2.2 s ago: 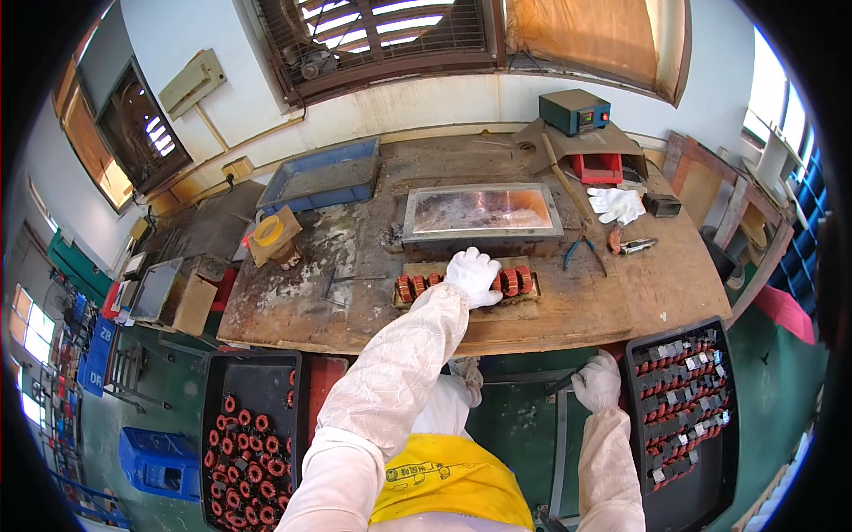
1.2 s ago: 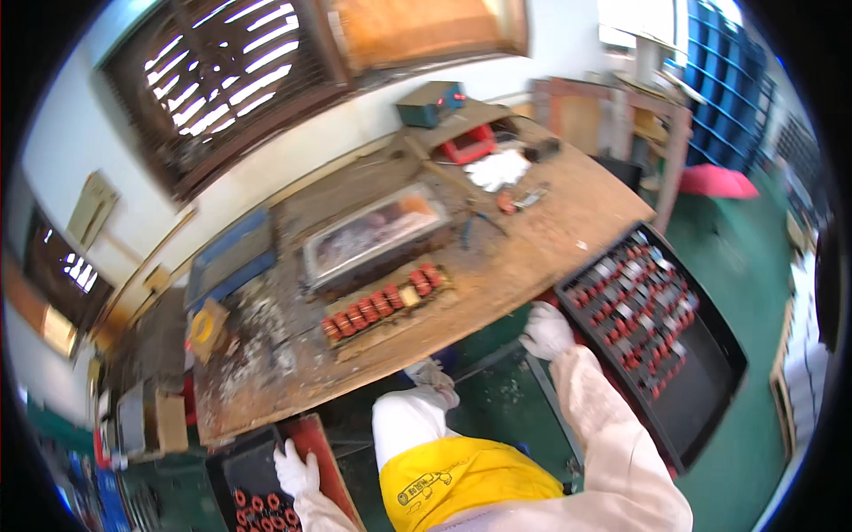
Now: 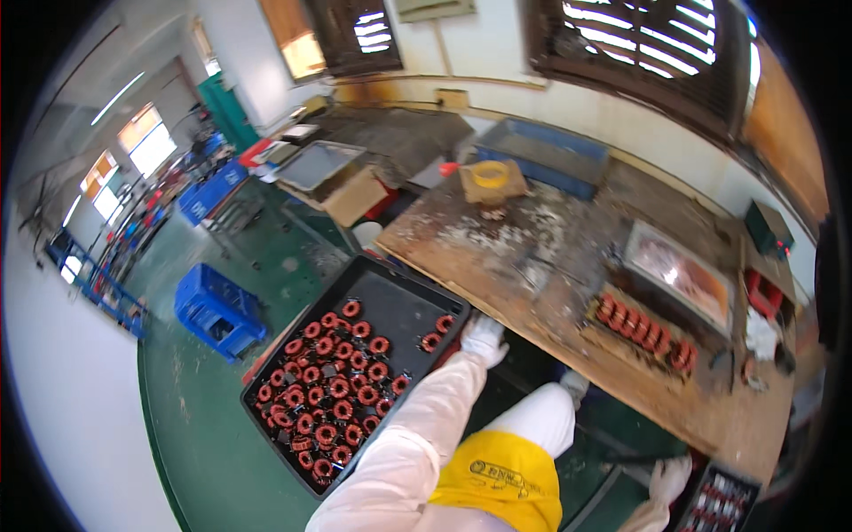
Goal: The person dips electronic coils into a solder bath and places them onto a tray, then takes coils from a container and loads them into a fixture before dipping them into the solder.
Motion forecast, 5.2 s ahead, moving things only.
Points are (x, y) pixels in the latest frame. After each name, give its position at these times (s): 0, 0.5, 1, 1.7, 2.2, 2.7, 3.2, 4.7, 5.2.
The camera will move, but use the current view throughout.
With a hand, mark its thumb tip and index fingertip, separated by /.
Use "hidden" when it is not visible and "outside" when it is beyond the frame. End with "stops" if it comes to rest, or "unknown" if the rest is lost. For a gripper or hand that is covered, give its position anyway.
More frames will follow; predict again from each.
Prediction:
right hand: (660, 465)/(665, 466) (662, 458)/(668, 462) (662, 457)/(668, 466) (664, 464)/(669, 465) (659, 469)/(663, 469) (659, 467)/(663, 468) (659, 467)/(663, 468) (661, 463)/(665, 463) (684, 362)/(707, 352)

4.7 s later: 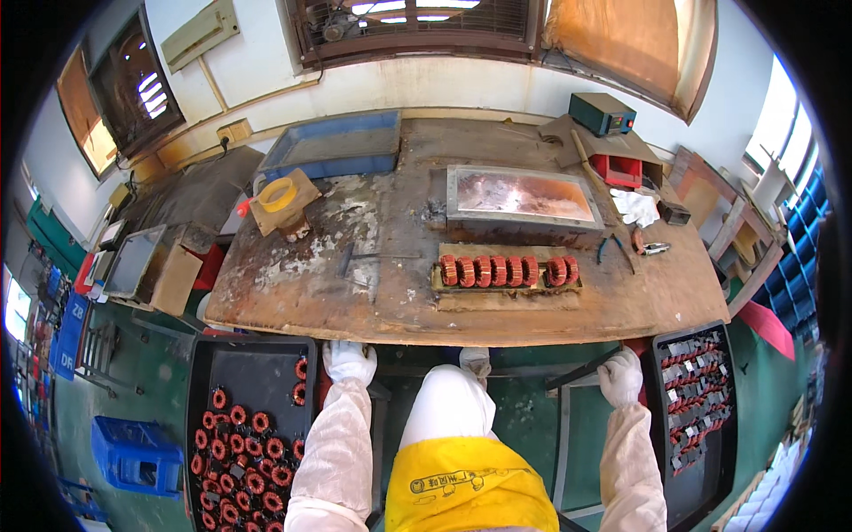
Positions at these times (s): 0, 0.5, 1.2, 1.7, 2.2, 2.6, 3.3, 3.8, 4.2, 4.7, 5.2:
pair of copper-wound toroidal coils: (563, 271) (563, 271) (564, 267) (581, 198) (573, 199) (571, 201) (580, 196) (632, 232) (654, 281) stops
right hand: (601, 369)/(604, 366) (563, 276)/(582, 254) (557, 269)/(579, 253) (576, 200)/(597, 189) (568, 197)/(587, 189) (564, 201)/(586, 189) (574, 191)/(593, 186) (639, 216)/(638, 226) (657, 267)/(652, 273) (660, 265)/(656, 274) (662, 272)/(655, 269)

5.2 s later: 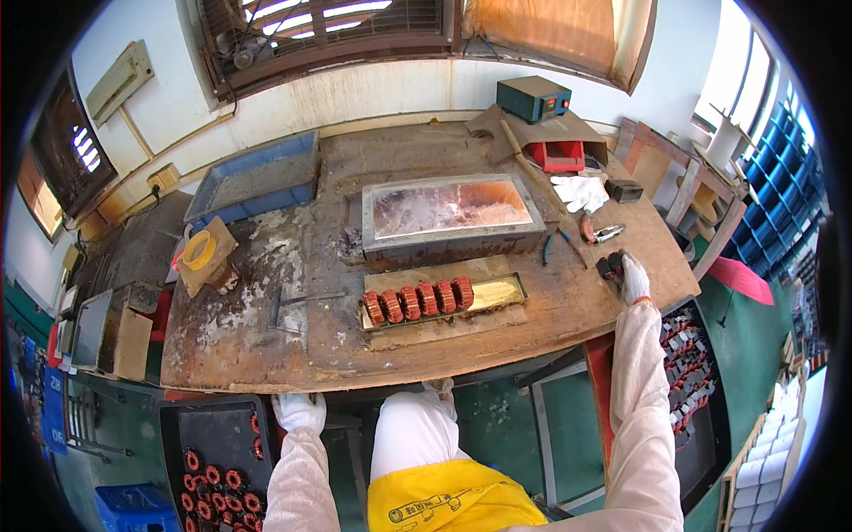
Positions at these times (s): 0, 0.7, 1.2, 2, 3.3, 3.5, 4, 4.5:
pair of copper-wound toroidal coils: (611, 267) (603, 273) (589, 282) stops
pair of copper-wound toroidal coils: (454, 295) (454, 295) (453, 294) (494, 288) (505, 203) stops
right hand: (623, 253)/(616, 251) (575, 244)/(572, 233) (460, 312)/(449, 274) (502, 293)/(495, 259) (500, 204)/(521, 185) stops

